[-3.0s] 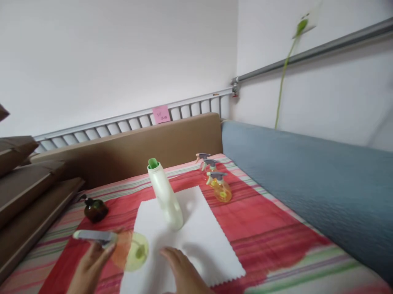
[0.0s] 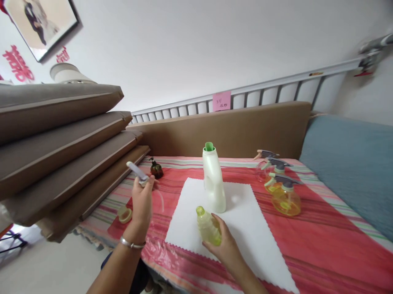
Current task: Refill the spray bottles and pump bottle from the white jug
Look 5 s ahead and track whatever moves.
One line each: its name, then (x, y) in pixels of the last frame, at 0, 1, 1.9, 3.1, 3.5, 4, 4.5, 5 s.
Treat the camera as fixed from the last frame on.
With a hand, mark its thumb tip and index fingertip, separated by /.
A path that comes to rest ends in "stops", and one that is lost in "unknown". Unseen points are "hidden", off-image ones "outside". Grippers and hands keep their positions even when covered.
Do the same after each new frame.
yellow spray bottle: (209, 228) (201, 230) (184, 219) (189, 220) stops
grey trigger spray head: (139, 173) (165, 204) stops
white jug with green spout: (213, 180) (213, 180) (232, 191) (242, 224) (247, 218) (245, 211) stops
left hand: (156, 178)/(153, 177) (206, 232)/(200, 213) (188, 225)/(185, 208) (193, 227)/(188, 209) stops

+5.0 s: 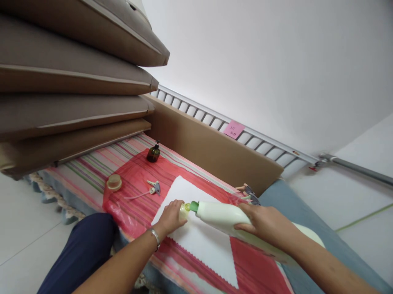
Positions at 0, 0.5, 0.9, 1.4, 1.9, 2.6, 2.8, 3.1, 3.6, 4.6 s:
white jug with green spout: (243, 225) (242, 224) (242, 224) (243, 224) (243, 224) (243, 223) (243, 223) (243, 223) (242, 225) (212, 198)
right hand: (238, 224)/(243, 220) (237, 223)/(243, 219) (237, 223)/(243, 218) (238, 223)/(243, 218) (238, 222)/(242, 217) (238, 222)/(243, 217) (238, 222)/(242, 216) (238, 221)/(243, 216) (237, 223)/(241, 218) (212, 201)/(215, 207)

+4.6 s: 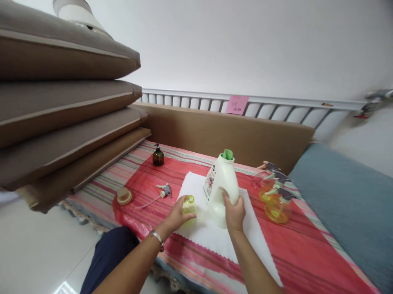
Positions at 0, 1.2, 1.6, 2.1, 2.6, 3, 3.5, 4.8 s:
grey trigger spray head: (166, 191) (181, 184) (250, 266) (251, 190) (201, 186) (196, 192) stops
left hand: (195, 215)/(191, 197) (178, 193)/(179, 188) outside/(250, 274) (197, 213)/(188, 192) (197, 216)/(191, 197) stops
right hand: (225, 192)/(231, 198) (227, 265)/(223, 258) (233, 273)/(232, 261) (236, 197)/(238, 187) (194, 191)/(196, 187) (191, 197)/(191, 196) (189, 200)/(193, 197) (200, 196)/(196, 188)

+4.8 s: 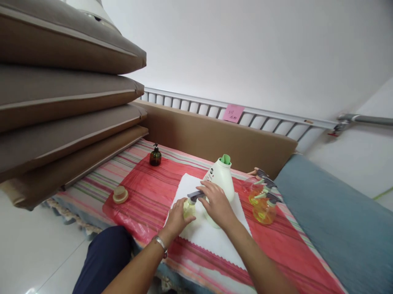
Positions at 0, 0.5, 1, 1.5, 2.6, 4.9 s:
yellow spray bottle: (189, 211) (189, 210) (187, 213) (185, 214) (186, 216) (268, 222)
grey trigger spray head: (195, 196) (192, 194) (189, 194) (189, 195) (189, 195) (286, 210)
left hand: (193, 217)/(188, 199) (194, 218)/(187, 197) (194, 203)/(193, 197) (194, 205)/(194, 197) (195, 206)/(196, 197) (188, 244)/(185, 221)
right hand: (200, 198)/(196, 190) (195, 196)/(192, 196) (194, 196)/(192, 197) (192, 196)/(191, 197) (192, 197)/(194, 197) (287, 210)/(290, 208)

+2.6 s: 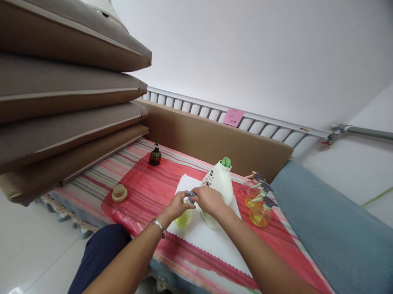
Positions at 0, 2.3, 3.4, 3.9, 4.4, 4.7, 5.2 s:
yellow spray bottle: (184, 216) (264, 226) stops
grey trigger spray head: (190, 195) (281, 213) stops
dark green pump bottle: (155, 157) (155, 157) (155, 157) (155, 157) (156, 160) (173, 186) (187, 234)
black pump head with tube: (157, 146) (157, 146) (157, 146) (155, 146) (161, 151) (178, 172) (182, 183)
left hand: (195, 206)/(196, 198) (186, 244)/(184, 221) (183, 210)/(185, 206) (186, 206)/(189, 207) (190, 210)/(190, 206) (176, 203)/(180, 204) (195, 218)/(196, 208)
right hand: (192, 198)/(194, 198) (282, 212)/(285, 211) (205, 167)/(204, 165) (156, 150)/(157, 144) (159, 150)/(161, 149) (179, 168)/(178, 172) (187, 210)/(183, 206)

